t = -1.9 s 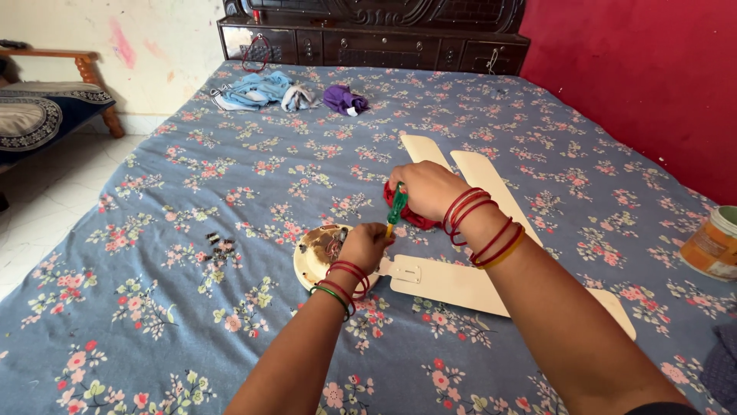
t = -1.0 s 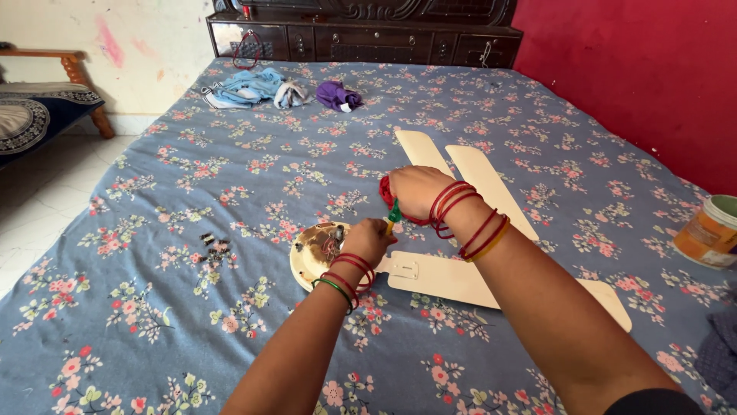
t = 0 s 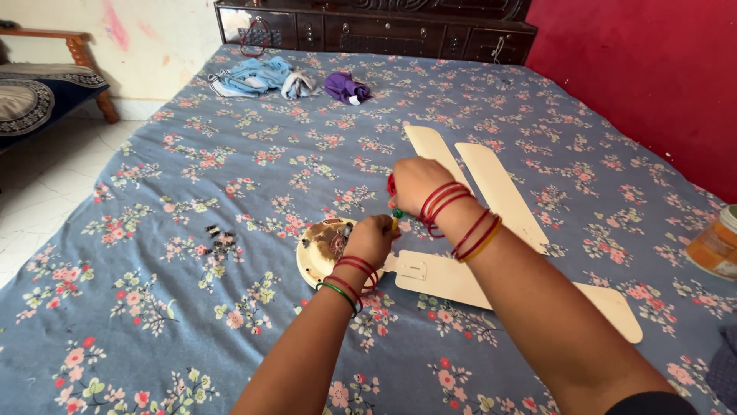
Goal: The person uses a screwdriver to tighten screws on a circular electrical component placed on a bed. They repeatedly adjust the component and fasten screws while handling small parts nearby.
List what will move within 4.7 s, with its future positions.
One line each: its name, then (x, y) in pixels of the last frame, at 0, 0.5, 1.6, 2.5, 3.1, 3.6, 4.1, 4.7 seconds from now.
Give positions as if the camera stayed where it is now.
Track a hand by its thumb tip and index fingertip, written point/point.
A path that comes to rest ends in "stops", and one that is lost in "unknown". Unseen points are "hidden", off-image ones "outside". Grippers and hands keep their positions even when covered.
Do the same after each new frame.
left hand: (398, 233)/(393, 229) (393, 236)/(389, 238) (394, 239)/(392, 240) (392, 242)/(388, 244) (393, 246)/(386, 247) (385, 251)/(384, 252) (390, 251)/(385, 252) (394, 241)/(389, 244)
right hand: (395, 205)/(408, 195) (388, 216)/(388, 198) (405, 198)/(410, 197) (402, 203)/(407, 200) (392, 197)/(401, 193) (384, 185)/(414, 198) (400, 201)/(391, 202) (401, 204)/(403, 199)

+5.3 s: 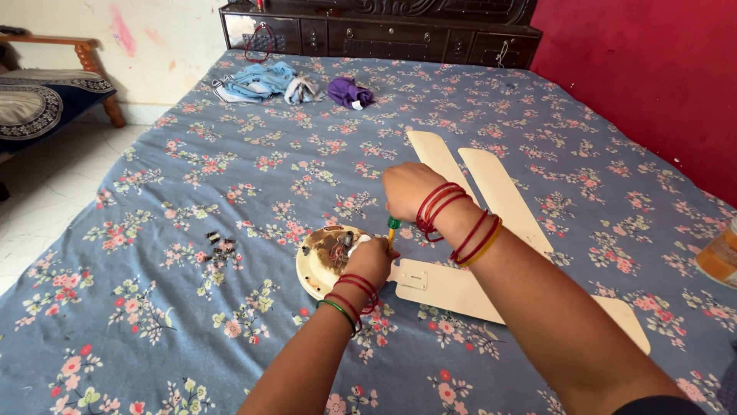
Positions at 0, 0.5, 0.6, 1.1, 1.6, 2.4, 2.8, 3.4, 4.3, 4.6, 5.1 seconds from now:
green and yellow screwdriver: (394, 226) (413, 220) (420, 215) (459, 189) (451, 228) (457, 241) stops
cream fan blade: (516, 301) (516, 301) (516, 301) (516, 301) (516, 301) (516, 301) (516, 299) (502, 289) stops
small dark screw: hidden hidden hidden hidden hidden hidden hidden hidden (276, 239) (229, 235) (211, 257)
left hand: (396, 252)/(387, 254) (383, 265)/(386, 262) (383, 267)/(384, 253) (384, 278)/(384, 254) (387, 285)/(383, 258) (381, 282)/(382, 257) (365, 278)/(372, 268) (361, 287)/(363, 272) (278, 300)/(240, 284) (266, 298)/(221, 282) (263, 296)/(222, 281)
right hand: (395, 205)/(406, 200) (435, 205)/(416, 203) (450, 200)/(431, 198) (494, 196)/(490, 187) (478, 239)/(476, 232) (479, 248)/(479, 234) (397, 297)/(389, 292) (387, 293)/(387, 289) (279, 244)/(275, 239) (228, 241)/(224, 235) (216, 262)/(214, 259)

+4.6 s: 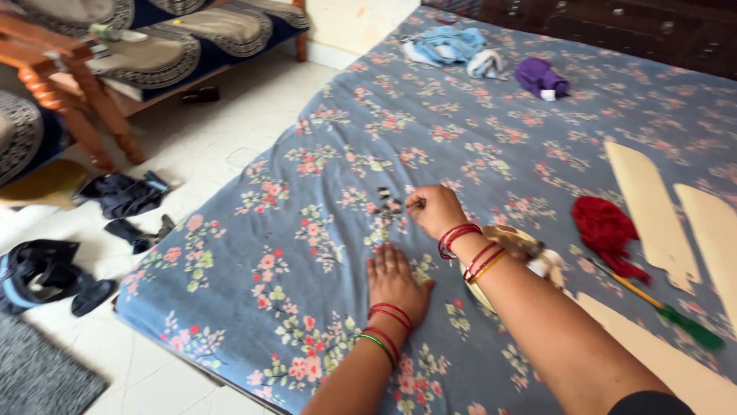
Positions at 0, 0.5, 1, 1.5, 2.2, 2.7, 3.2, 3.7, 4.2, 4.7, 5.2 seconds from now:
green and yellow screwdriver: (659, 305) (659, 305) (659, 305) (659, 305) (659, 305) (659, 305) (659, 305) (659, 305) (659, 305) (659, 305) (648, 295)
cream fan blade: (668, 367) (668, 367) (668, 367) (668, 367) (668, 367) (668, 367) (668, 367) outside outside outside outside
small dark screw: (412, 204) (383, 215) (391, 219) hidden hidden hidden hidden hidden hidden hidden hidden
left hand: (432, 278)/(393, 244) (430, 274)/(394, 244) (430, 276)/(396, 244) (414, 264)/(397, 239) (394, 225)/(381, 219) (409, 228)/(392, 220) (557, 273)/(546, 266) (550, 321)/(556, 285) (538, 321)/(554, 289) (537, 327)/(541, 284) (534, 323)/(545, 291)
right hand: (410, 209)/(408, 202) (385, 221)/(384, 217) (394, 225)/(395, 224) (444, 247)/(445, 243) (435, 291)/(444, 276) (436, 287)/(441, 276) (539, 336)/(525, 331) (613, 321)/(627, 299) (554, 327)/(571, 310) (570, 322)/(561, 294) (649, 291)/(639, 276)

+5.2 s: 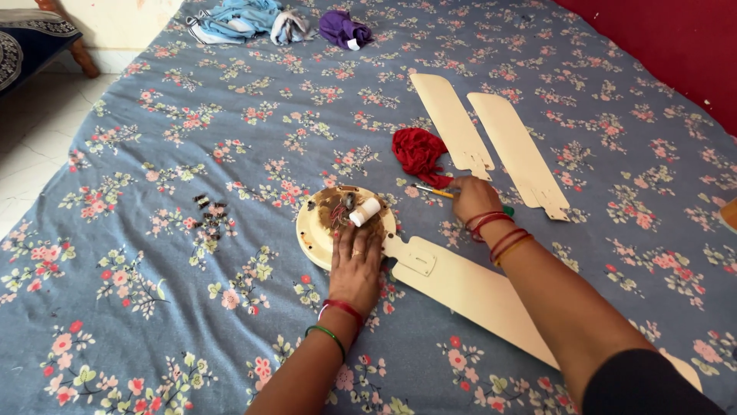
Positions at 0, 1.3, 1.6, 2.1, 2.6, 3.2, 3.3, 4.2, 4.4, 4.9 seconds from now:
green and yellow screwdriver: (464, 198) (434, 200) (429, 188) (422, 184) (418, 184) (418, 185) (419, 186) (420, 185) (417, 189) (413, 186)
left hand: (376, 267)/(375, 233) (396, 224)/(398, 212) (405, 221)/(409, 214) (389, 267)/(376, 219) (388, 265)/(374, 222) (387, 266)/(373, 223) (388, 266)/(373, 223) (390, 263)/(374, 220) (392, 260)/(375, 217) (387, 259)/(379, 215)
right hand: (459, 195)/(450, 186) (440, 212)/(435, 183) (457, 128)/(451, 130) (436, 103)/(434, 145) (430, 104)/(431, 147) (432, 104)/(428, 142) (435, 104)/(433, 143) (445, 104)/(437, 146) (437, 114)/(434, 148) (426, 115)/(427, 147)

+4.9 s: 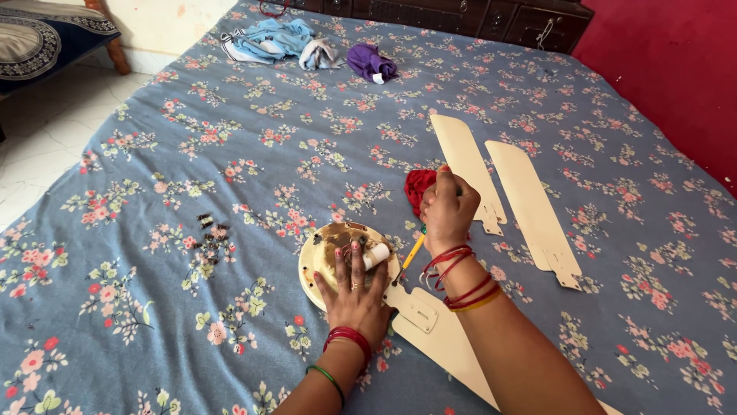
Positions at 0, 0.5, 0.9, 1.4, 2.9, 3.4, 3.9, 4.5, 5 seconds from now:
green and yellow screwdriver: (423, 235) (419, 233) (410, 231) (441, 238) (451, 248) (440, 225) (452, 225) (460, 237) (444, 235)
left hand: (387, 307)/(383, 259) (389, 307)/(385, 260) (390, 307)/(383, 262) (397, 307)/(405, 262) (394, 282)/(402, 261) (409, 268)/(410, 265) (391, 314)/(389, 288) stops
right hand: (444, 166)/(441, 199) (439, 167)/(438, 198) (414, 164)/(418, 193) (492, 155)/(466, 187) (503, 177)/(482, 209) (462, 166)/(465, 190) (469, 207)/(469, 207) (477, 219)/(477, 222) (458, 207)/(460, 200)

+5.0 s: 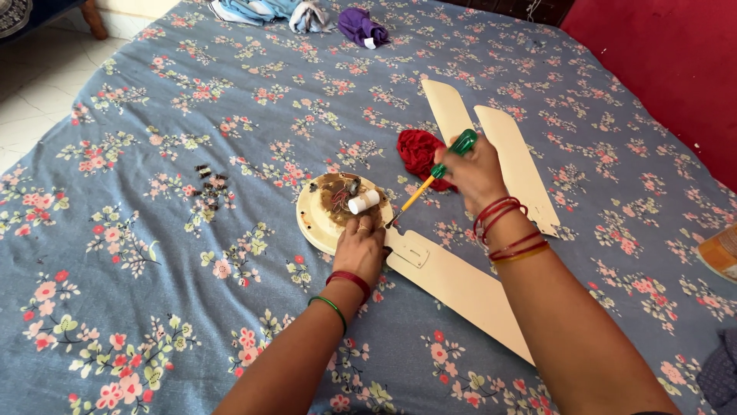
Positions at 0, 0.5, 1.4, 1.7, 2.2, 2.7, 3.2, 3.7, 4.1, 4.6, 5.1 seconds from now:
green and yellow screwdriver: (433, 178) (420, 182) (414, 180) (405, 175) (404, 176) (403, 177) (405, 179) (407, 181) (408, 180) (421, 172) (410, 178)
left hand: (383, 252)/(382, 233) (387, 249)/(384, 226) (404, 204)/(403, 202) (405, 198)/(398, 203) (407, 213)/(401, 201) (401, 202)/(399, 203) (407, 210)/(401, 206) (402, 212)/(400, 206) (405, 206)/(400, 205) (406, 204)/(404, 199) (401, 208)/(401, 207)
right hand: (446, 151)/(448, 145) (454, 108)/(444, 143) (450, 99)/(435, 127) (424, 92)/(424, 133) (444, 109)/(427, 131) (410, 95)/(413, 127) (428, 101)/(420, 141) (431, 103)/(417, 125) (433, 110)/(425, 145) (439, 115)/(429, 130) (438, 99)/(433, 133)

